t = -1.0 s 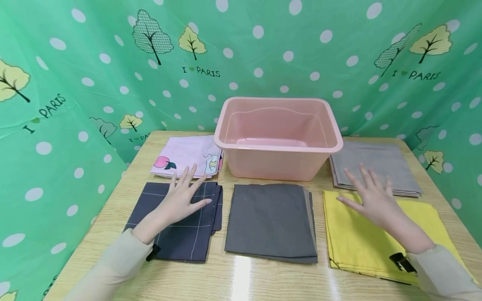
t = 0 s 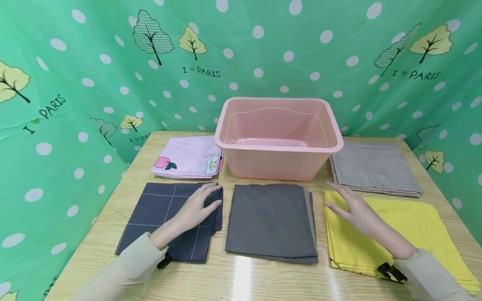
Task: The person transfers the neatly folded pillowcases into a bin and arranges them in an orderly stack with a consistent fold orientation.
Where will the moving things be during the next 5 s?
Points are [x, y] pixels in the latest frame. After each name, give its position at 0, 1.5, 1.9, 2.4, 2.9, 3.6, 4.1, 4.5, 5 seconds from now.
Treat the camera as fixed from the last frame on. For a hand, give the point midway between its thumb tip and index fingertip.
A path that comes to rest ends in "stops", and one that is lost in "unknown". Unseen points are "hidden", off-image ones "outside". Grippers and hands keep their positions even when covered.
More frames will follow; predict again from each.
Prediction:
folded dark gray pillowcase: [271, 222] [271, 222] [271, 222] [272, 221] [272, 221] [274, 218] [275, 215] [274, 213] [275, 208]
left hand: [218, 195] [228, 204] [229, 205] [233, 206] [233, 206] [234, 202] [233, 198] [232, 194] [230, 190]
right hand: [326, 193] [311, 202] [308, 202] [304, 203] [303, 204] [307, 202] [309, 198] [311, 194] [314, 190]

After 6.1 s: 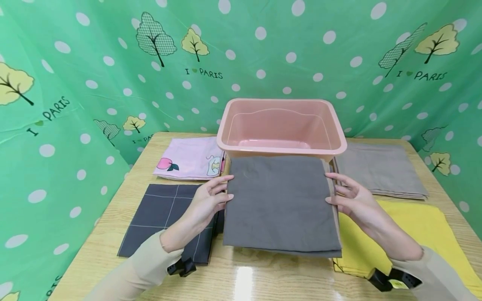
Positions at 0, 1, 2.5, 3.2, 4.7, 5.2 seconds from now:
folded dark gray pillowcase: [281, 204] [285, 185] [283, 149] [282, 138] [283, 122] [283, 123]
left hand: [230, 186] [230, 166] [236, 129] [237, 121] [241, 107] [241, 108]
right hand: [325, 185] [331, 165] [324, 128] [322, 120] [318, 108] [317, 109]

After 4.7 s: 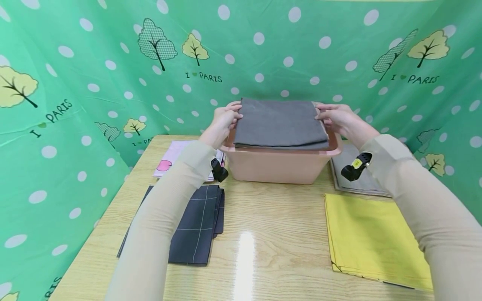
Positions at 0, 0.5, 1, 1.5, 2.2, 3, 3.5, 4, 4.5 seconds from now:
folded dark gray pillowcase: [280, 123] [280, 124] [280, 125] [279, 128] [273, 144] stops
left hand: [240, 110] [240, 111] [241, 112] [239, 115] [249, 113] [265, 124] [277, 137] [289, 152] [302, 166]
right hand: [315, 111] [314, 112] [312, 114] [310, 116] [308, 117] [320, 130] [329, 139] [343, 153] [359, 168]

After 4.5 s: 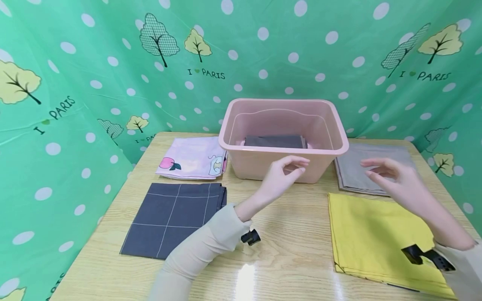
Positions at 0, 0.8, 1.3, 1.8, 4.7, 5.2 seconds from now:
left hand: [305, 166] [321, 190] [325, 197] [332, 205] [339, 223] [339, 226]
right hand: [365, 169] [391, 187] [404, 197] [416, 205] unknown

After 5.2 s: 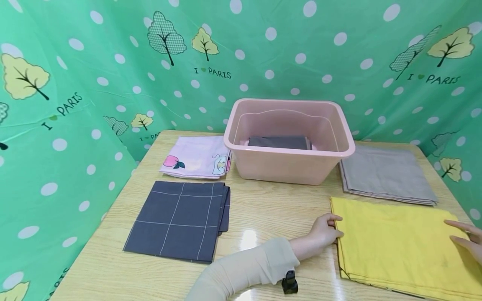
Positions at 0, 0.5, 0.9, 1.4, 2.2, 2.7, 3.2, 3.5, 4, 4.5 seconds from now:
folded yellow pillowcase: [403, 247] [400, 245] [395, 241] [387, 237] [373, 232] [360, 228] [347, 226] [337, 223] [324, 220] [313, 219]
left hand: [344, 229] [342, 226] [336, 224] [327, 220] [312, 215] [300, 211] [287, 208] [278, 205] [266, 201] [257, 199]
right hand: [448, 225] [446, 222] [440, 216] [434, 213] [421, 209] [406, 204] [390, 201] [382, 200] [370, 199] [360, 196]

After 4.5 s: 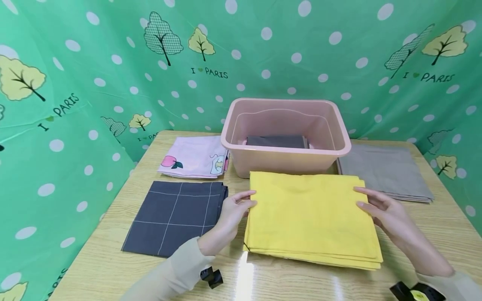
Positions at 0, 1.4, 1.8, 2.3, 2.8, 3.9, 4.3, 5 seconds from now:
folded yellow pillowcase: [310, 217] [295, 208] [295, 202] [296, 192] [295, 177] [293, 155] [292, 148] [290, 136]
left hand: [254, 198] [233, 190] [230, 185] [229, 174] [230, 158] [231, 135] [232, 129] [233, 117]
right hand: [356, 193] [349, 188] [350, 184] [354, 173] [354, 156] [344, 131] [342, 124] [337, 113]

